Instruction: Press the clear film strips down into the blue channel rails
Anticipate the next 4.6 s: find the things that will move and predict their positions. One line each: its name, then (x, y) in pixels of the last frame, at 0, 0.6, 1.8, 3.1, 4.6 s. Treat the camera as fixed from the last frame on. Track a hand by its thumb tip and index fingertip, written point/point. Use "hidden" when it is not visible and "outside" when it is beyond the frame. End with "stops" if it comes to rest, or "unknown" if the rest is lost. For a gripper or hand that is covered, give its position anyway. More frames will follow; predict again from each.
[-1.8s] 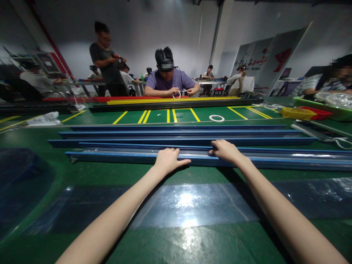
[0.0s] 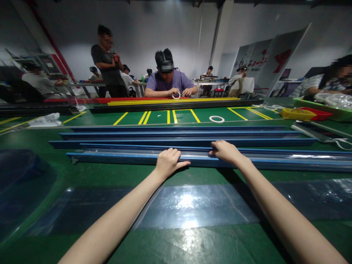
blue channel rail: (210, 158) (210, 158) (232, 159) (233, 159) (234, 160)
right hand: (211, 152)/(213, 152) (202, 151)/(203, 150) unknown

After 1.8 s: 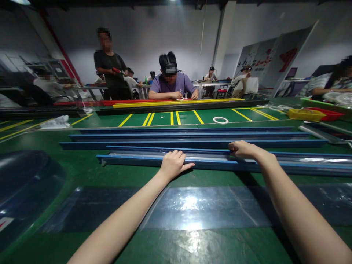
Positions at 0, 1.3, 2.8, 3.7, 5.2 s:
blue channel rail: (237, 161) (238, 161) (239, 162) (246, 161) (238, 162)
left hand: (194, 165)/(182, 162) (195, 164)/(182, 162) (194, 164)/(182, 162) (193, 163)/(184, 161) (177, 166)/(173, 160)

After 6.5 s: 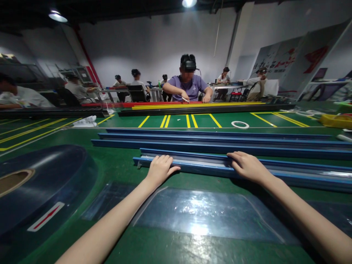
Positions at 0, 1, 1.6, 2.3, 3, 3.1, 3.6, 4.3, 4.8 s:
blue channel rail: (257, 172) (257, 172) (252, 171) (248, 174) (245, 173) stops
left hand: (180, 167)/(170, 165) (180, 167)/(171, 165) (179, 168)/(171, 164) (174, 169)/(170, 167) (169, 170)/(166, 169) (167, 169)/(166, 168) (160, 160)/(160, 165) (159, 160)/(158, 164) (157, 158)/(152, 165)
right hand: (233, 161)/(226, 156) (232, 162)/(225, 156) (207, 156)/(208, 154) (197, 159)/(199, 159) stops

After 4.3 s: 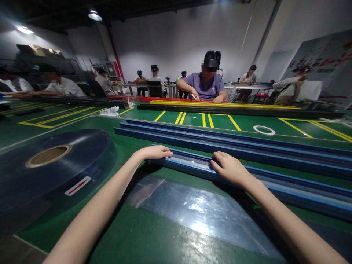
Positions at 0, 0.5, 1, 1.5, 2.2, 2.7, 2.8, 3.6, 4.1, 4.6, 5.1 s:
blue channel rail: (266, 184) (266, 185) (266, 184) (266, 184) (267, 184) (274, 186) (275, 186) (294, 190) (269, 178) (249, 171) (234, 168)
left hand: (173, 154)/(171, 159) (171, 152)/(165, 158) (169, 152)/(162, 158) (169, 152)/(161, 158) (168, 144)/(162, 148) (207, 175)/(205, 157) (214, 178)/(211, 158) (226, 179)/(216, 158) (201, 166)/(197, 150) (178, 157)/(177, 145) (166, 152)/(168, 141)
right hand: (212, 161)/(213, 163) (212, 161)/(213, 163) (212, 161)/(213, 163) (212, 161)/(212, 163) (212, 161)/(212, 163) (214, 159)/(213, 160) (219, 157)/(216, 156) (260, 165)/(257, 167) (257, 164)/(256, 165) (269, 168)/(268, 166) (256, 164)/(258, 163)

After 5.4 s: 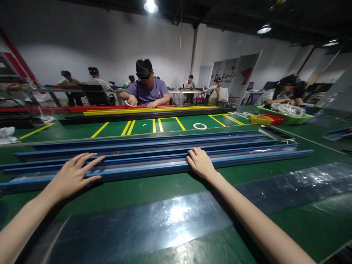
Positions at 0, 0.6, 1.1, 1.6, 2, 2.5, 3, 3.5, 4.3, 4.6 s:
blue channel rail: (177, 164) (173, 161) (166, 157) (167, 153) (166, 150) (169, 147) (175, 148) stops
blue channel rail: (163, 140) (163, 140) (163, 140) (163, 140) (163, 140) (163, 140) (165, 139) (167, 138) (170, 129) (176, 137)
blue channel rail: (165, 150) (165, 150) (164, 148) (164, 144) (164, 141) (172, 138) stops
left hand: (98, 172)/(103, 157) (89, 169)/(92, 154) (93, 167)/(94, 152) (93, 163)/(96, 151) (95, 160)/(97, 148) (138, 146)/(138, 138) (162, 136)/(161, 133) (165, 134)/(162, 133) (164, 127)/(161, 122) (171, 135)/(166, 127)
right hand: (187, 157)/(189, 156) (179, 154)/(180, 149) (179, 152)/(179, 147) (176, 149)/(178, 146) (174, 147)/(176, 144) (177, 140)/(178, 138) (180, 135)/(180, 133) (176, 134)/(180, 133) (179, 126)/(184, 121) (188, 135)/(193, 128)

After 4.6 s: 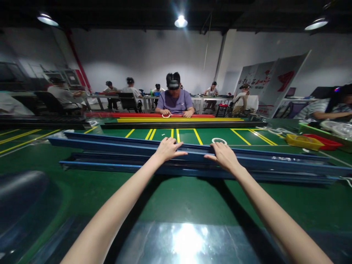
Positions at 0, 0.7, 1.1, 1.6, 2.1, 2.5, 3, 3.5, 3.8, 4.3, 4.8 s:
blue channel rail: (191, 154) (199, 181) (201, 184) (201, 183) (201, 181) (187, 181) (174, 183) (162, 184) (154, 183) (123, 180) (105, 178)
left hand: (187, 154)/(183, 143) (211, 189)/(201, 171) (206, 191)/(197, 174) (204, 190)/(195, 173) (199, 187)/(189, 171) (178, 185)/(172, 169) (155, 183)/(153, 169) (144, 184)/(144, 171) (157, 177)/(158, 167) (182, 180)/(181, 176) (157, 176)/(158, 173)
right hand: (204, 155)/(210, 147) (230, 189)/(233, 173) (224, 192)/(228, 177) (221, 190)/(225, 177) (215, 188)/(221, 175) (195, 187)/(203, 175) (201, 180)/(203, 173) (225, 181)/(227, 185) (216, 179)/(219, 183) (189, 176)/(191, 179) (207, 176)/(206, 178)

